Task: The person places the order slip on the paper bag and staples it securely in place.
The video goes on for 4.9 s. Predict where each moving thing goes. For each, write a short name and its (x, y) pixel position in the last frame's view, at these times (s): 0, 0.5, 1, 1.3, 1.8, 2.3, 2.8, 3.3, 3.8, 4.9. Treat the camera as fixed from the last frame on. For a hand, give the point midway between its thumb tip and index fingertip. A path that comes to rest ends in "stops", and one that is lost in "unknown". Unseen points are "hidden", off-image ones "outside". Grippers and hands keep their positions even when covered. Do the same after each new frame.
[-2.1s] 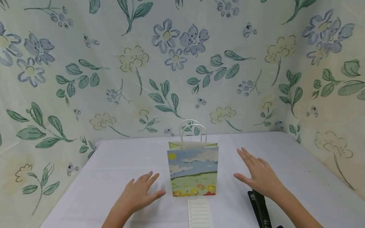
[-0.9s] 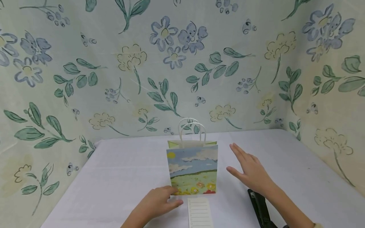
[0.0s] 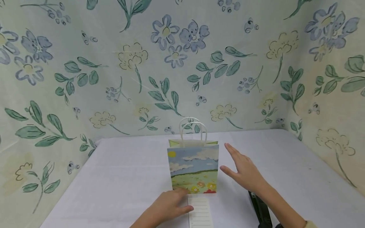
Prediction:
white lined order slip: (201, 213) (201, 213) (201, 213) (201, 213) (201, 213) (200, 212) (196, 210) (190, 196) (189, 176) (192, 164)
left hand: (195, 204) (198, 205) (197, 205) (198, 205) (199, 205) (198, 205) (195, 196) (188, 179) (183, 166) (186, 154)
right hand: (226, 156) (221, 154) (219, 153) (217, 153) (214, 153) (213, 152) (213, 152) (212, 153) (212, 154) (212, 157)

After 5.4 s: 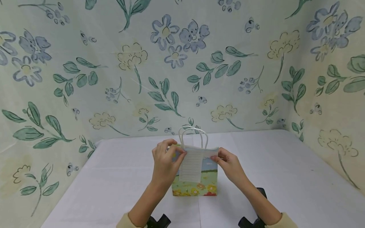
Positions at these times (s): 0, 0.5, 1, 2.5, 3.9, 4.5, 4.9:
left hand: (187, 155) (187, 149) (186, 146) (187, 151) stops
right hand: (214, 158) (214, 157) (214, 158) (206, 151) (203, 151) stops

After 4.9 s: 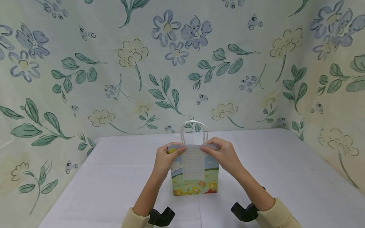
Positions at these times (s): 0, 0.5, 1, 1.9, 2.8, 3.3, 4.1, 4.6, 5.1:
right hand: (204, 150) (205, 147) (211, 146) (223, 147) (235, 153) (239, 155) (246, 161) (252, 167) (258, 174)

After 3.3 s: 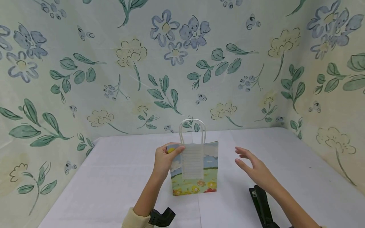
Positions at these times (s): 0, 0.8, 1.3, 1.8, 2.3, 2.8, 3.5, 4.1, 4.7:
black stapler: (261, 206) (261, 206) (261, 206) (261, 206) (261, 206) (261, 206) (262, 206) (256, 195) (248, 183)
right hand: (238, 154) (245, 160) (251, 166) (257, 172) (262, 179) (263, 188) (263, 207) (263, 200) (256, 187)

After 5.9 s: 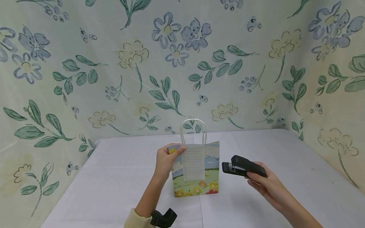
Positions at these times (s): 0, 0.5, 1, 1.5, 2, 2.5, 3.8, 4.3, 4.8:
black stapler: (245, 168) (242, 161) (240, 147) (238, 139) (229, 134) (224, 130) (202, 122) (199, 126) (197, 127)
right hand: (252, 170) (254, 161) (251, 148) (248, 136) (238, 125) (227, 122) (200, 122) (197, 130) (196, 130)

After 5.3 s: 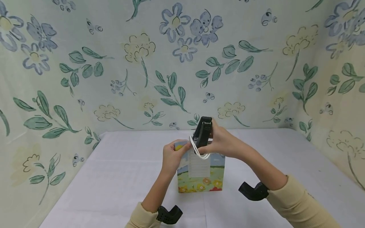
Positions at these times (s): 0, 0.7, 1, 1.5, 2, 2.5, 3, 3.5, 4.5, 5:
white lined order slip: (199, 161) (197, 165) stops
landscape-print paper bag: (200, 167) (198, 171) (198, 172) stops
black stapler: (202, 133) (199, 142) (199, 142) (200, 142) (201, 140) (200, 141) stops
left hand: (194, 144) (192, 147) (192, 147) (192, 147) (199, 151) (201, 152) (202, 155) (202, 156) (200, 155) (201, 153)
right hand: (201, 138) (198, 146) (197, 146) (198, 145) (198, 144) (198, 144) (197, 145) (197, 145) (201, 152) (198, 151)

